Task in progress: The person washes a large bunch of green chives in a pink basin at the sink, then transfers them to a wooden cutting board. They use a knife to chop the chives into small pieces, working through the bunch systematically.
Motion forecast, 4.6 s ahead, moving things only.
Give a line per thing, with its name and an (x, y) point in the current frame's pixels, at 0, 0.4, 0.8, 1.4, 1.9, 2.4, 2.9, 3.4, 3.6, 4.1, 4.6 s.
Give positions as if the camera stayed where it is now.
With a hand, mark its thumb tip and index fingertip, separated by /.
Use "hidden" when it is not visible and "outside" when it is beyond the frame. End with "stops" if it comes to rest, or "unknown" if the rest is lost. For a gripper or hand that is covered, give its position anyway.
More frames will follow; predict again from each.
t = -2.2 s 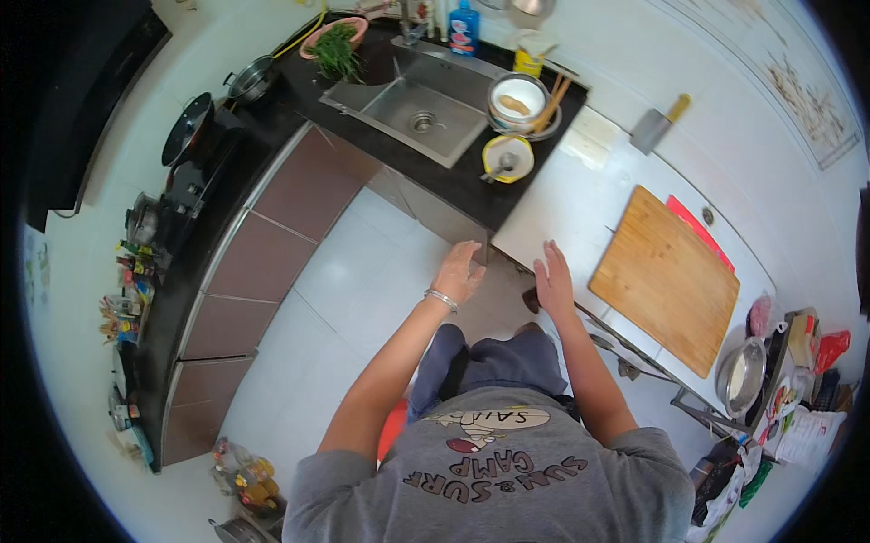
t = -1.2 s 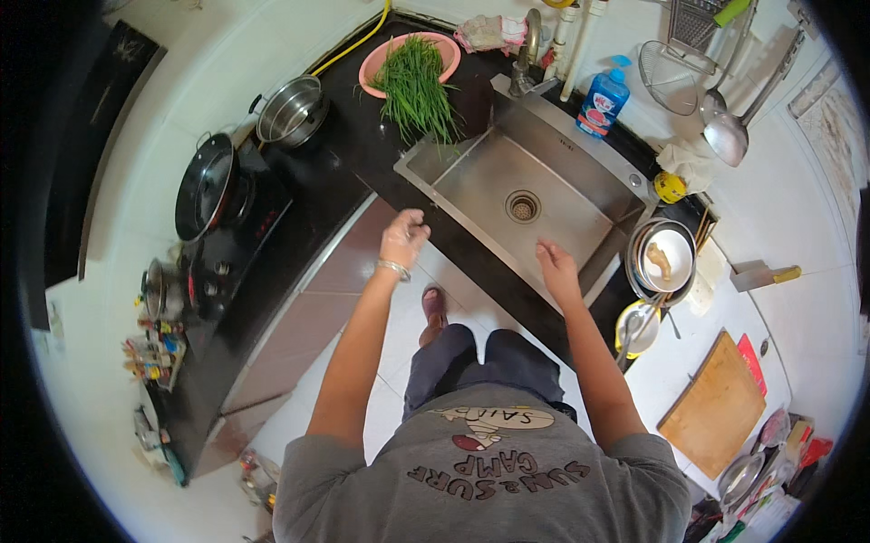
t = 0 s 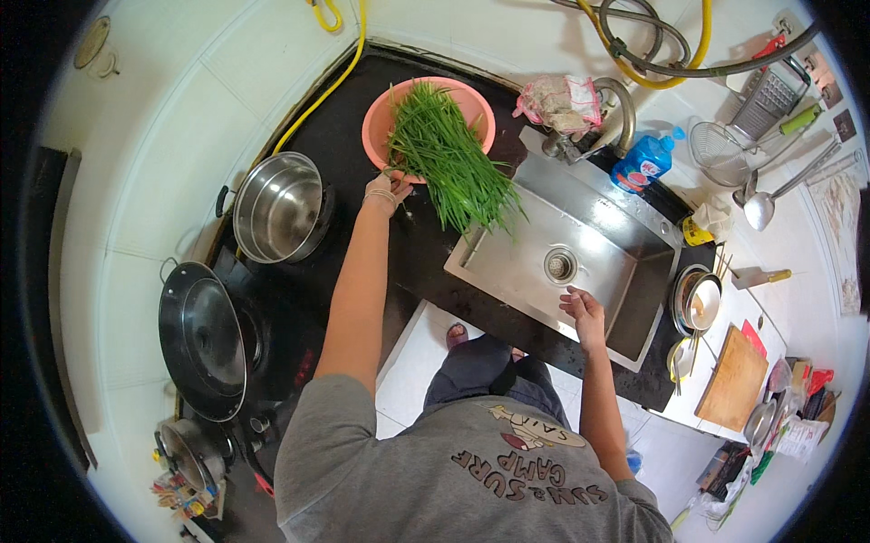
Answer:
pink plastic basin: (428, 130) (429, 129) (427, 140) (440, 191) (458, 230) (489, 244) (497, 249) (495, 257) (516, 262) (530, 241) (548, 214)
large bunch of green chives: (449, 156) (448, 158) (447, 168) (467, 225) (478, 261) (505, 275) (519, 273) (519, 278) (569, 291) (543, 263) (552, 240)
left hand: (392, 169)/(398, 174) (403, 166)/(406, 170) (394, 173)/(400, 177) (407, 235)/(412, 236) (425, 278)/(429, 274) (445, 286)/(449, 284) (457, 293)/(461, 289) (456, 303)/(459, 303) (473, 310)/(477, 309) (488, 312)/(483, 320) (495, 306)/(483, 302)
right hand: (575, 294)/(567, 291) (585, 301)/(578, 298) (581, 302)/(573, 297) (582, 307)/(573, 303) (587, 312)/(577, 309) (605, 327)/(595, 324) (626, 331)/(614, 328) (633, 320)/(637, 300) (538, 310)/(577, 232) (471, 294)/(545, 184) (477, 266)/(556, 164)

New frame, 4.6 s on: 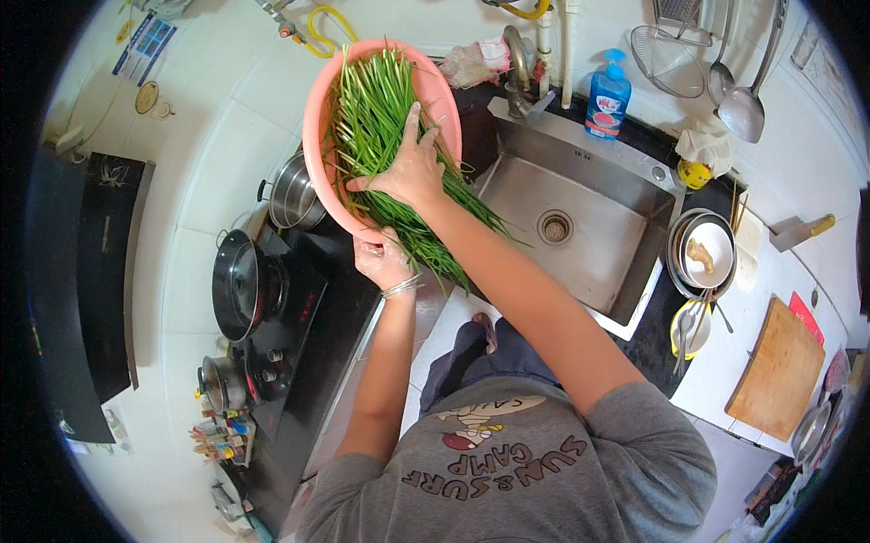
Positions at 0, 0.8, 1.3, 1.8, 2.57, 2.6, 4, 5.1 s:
pink plastic basin: (382, 140) (393, 123) (417, 114) (436, 113) (447, 153) (460, 156) (461, 192) (434, 116)
large bunch of green chives: (397, 160) (404, 153) (429, 142) (449, 147) (495, 183) (511, 187) (476, 224) (447, 145)
left hand: (388, 227)/(379, 223) (388, 221)/(379, 219) (403, 221)/(393, 211) (414, 225)/(403, 212) (436, 227)/(437, 219) (442, 225)/(446, 218) (448, 253)/(444, 254) (413, 235)/(398, 222)
right hand: (357, 190)/(427, 108) (358, 179)/(446, 97) (374, 171)/(477, 92) (385, 168)/(504, 87) (429, 185)/(469, 111) (439, 181)/(467, 114) (428, 211)/(460, 145) (390, 186)/(509, 90)

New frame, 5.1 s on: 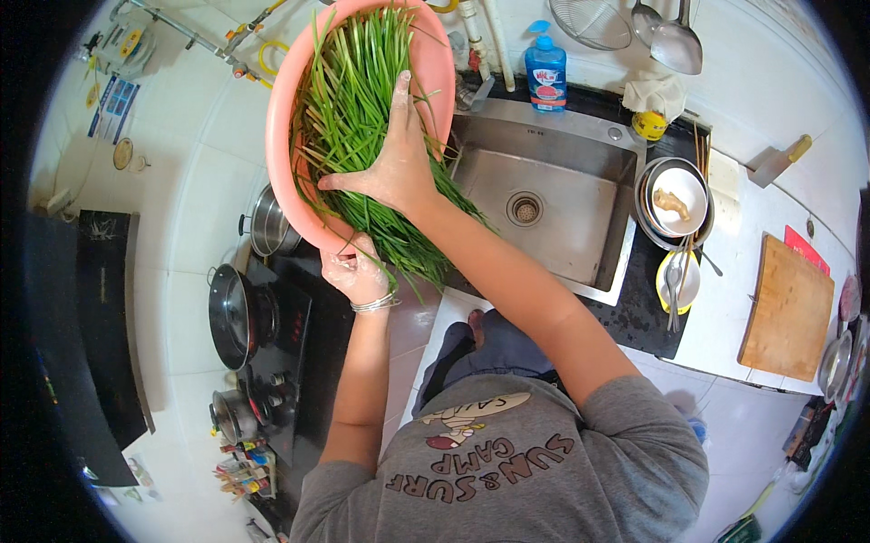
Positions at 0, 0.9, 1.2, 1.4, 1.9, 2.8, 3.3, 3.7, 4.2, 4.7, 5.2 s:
pink plastic basin: (360, 119) (367, 103) (368, 102) (369, 105) (374, 108) (379, 107) (406, 82) (419, 73) (421, 90) (444, 137) (480, 165)
large bunch of green chives: (372, 143) (381, 127) (382, 126) (381, 128) (385, 133) (395, 136) (418, 112) (431, 102) (430, 117) (472, 169) (487, 251)
left hand: (361, 231)/(346, 221) (352, 222)/(348, 217) (353, 221)/(350, 218) (353, 220)/(350, 215) (363, 222)/(352, 213) (369, 221)/(361, 211) (394, 192)/(386, 181) (400, 176)/(396, 173) (405, 187)/(401, 183) (416, 216)/(412, 205) (398, 258)/(396, 241)
right hand: (327, 189)/(418, 80) (326, 174)/(437, 61) (327, 173)/(436, 61) (328, 174)/(435, 65) (333, 175)/(438, 70) (339, 173)/(437, 68) (369, 138)/(467, 42) (381, 127)/(476, 34) (384, 138)/(471, 49) (407, 184)/(470, 94) (392, 194)/(574, 106)

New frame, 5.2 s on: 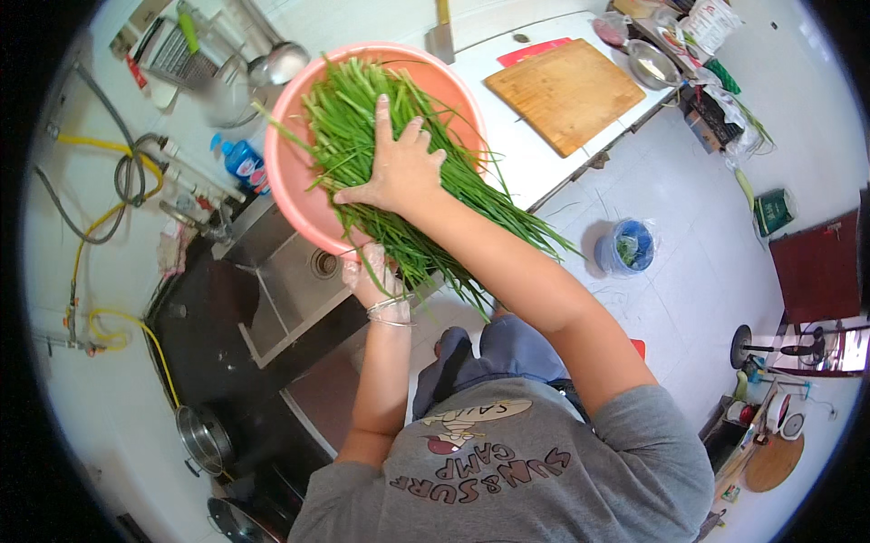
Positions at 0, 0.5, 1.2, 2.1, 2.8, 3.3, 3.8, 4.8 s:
pink plastic basin: (377, 149) (400, 151) (412, 165) (398, 154) stops
large bunch of green chives: (408, 176) (425, 187) (425, 184) (416, 179) (417, 185) (417, 189) (416, 182) (407, 171)
left hand: (372, 240)/(362, 235) (387, 226)/(377, 229) (398, 215)/(400, 216) (423, 149)/(372, 153) (407, 168)/(371, 176) (412, 170)/(370, 177) (392, 170)/(368, 171) (393, 146)/(362, 147)
right hand: (347, 201)/(395, 99) (368, 190)/(426, 113) (397, 186)/(431, 138) (460, 153)/(467, 140) (474, 138)/(473, 131) (482, 129)/(481, 124) (482, 134)/(481, 132) (405, 143)/(405, 147)

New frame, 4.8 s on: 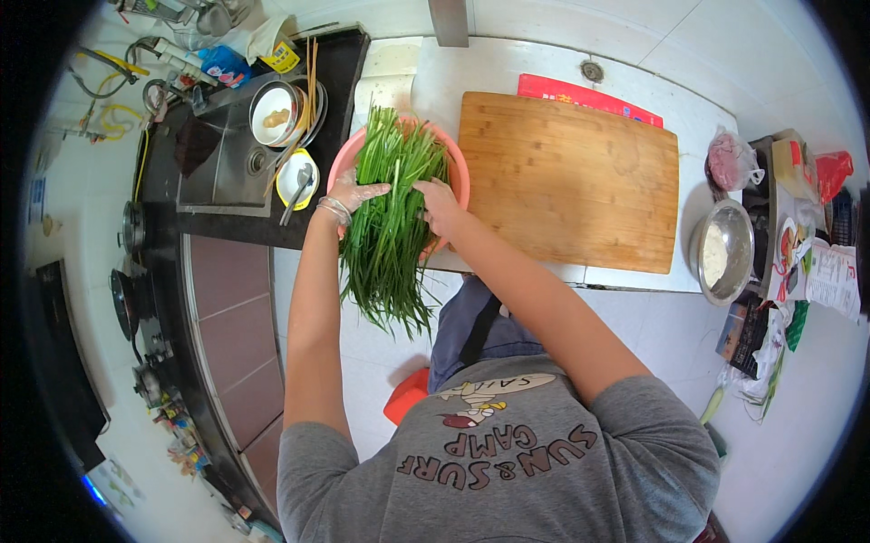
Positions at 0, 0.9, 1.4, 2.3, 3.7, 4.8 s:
handful of green chives: hidden (356, 193) (327, 142) (584, 194) (576, 192) (576, 192)
cleaver with yellow handle: (449, 19) (449, 19) (449, 19) (449, 19) (448, 7) (709, 230)
left hand: (390, 189)/(373, 151) (368, 188)/(361, 167) (339, 175)/(337, 134) (590, 213)/(599, 174) outside (615, 276)/(645, 269)
right hand: (413, 182)/(414, 181) (411, 234)/(402, 206) (409, 231)/(402, 200) (628, 257)/(630, 248) (606, 250)/(611, 242) (696, 240)/(684, 234)

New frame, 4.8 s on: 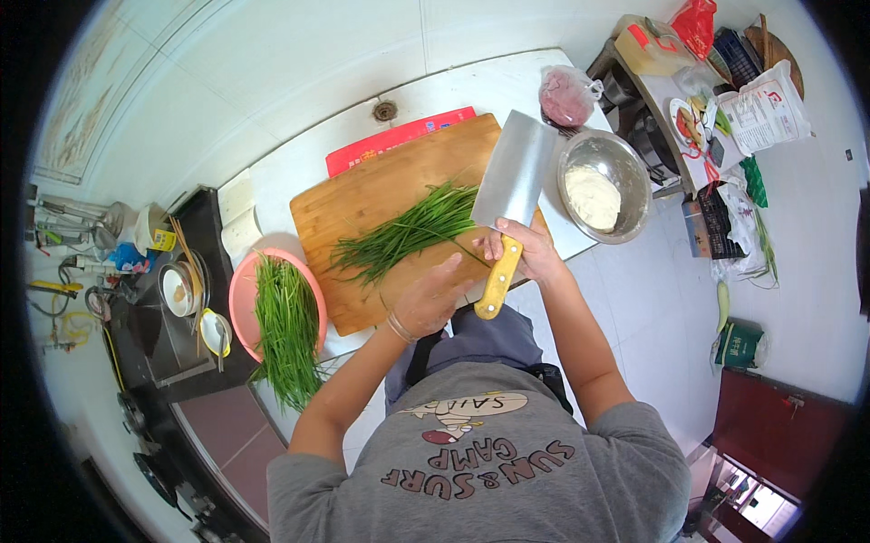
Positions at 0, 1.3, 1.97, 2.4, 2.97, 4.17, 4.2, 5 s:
cleaver with yellow handle: (510, 204) (218, 410) (168, 364) (150, 346) (149, 327) (159, 315) stops
left hand: (453, 298)/(471, 279) (231, 436)/(223, 429) (146, 356)/(141, 349) (139, 287)/(131, 274) (142, 313)/(143, 305) (156, 331)/(153, 318) (159, 333)/(158, 320) (157, 323)/(156, 308)
right hand: (504, 221)/(488, 223) (220, 426)/(224, 428) (161, 371)/(164, 374) (143, 351)/(146, 355) (141, 333)/(144, 334) (160, 333)/(163, 330) (160, 332)/(163, 329) (161, 326)/(159, 323)

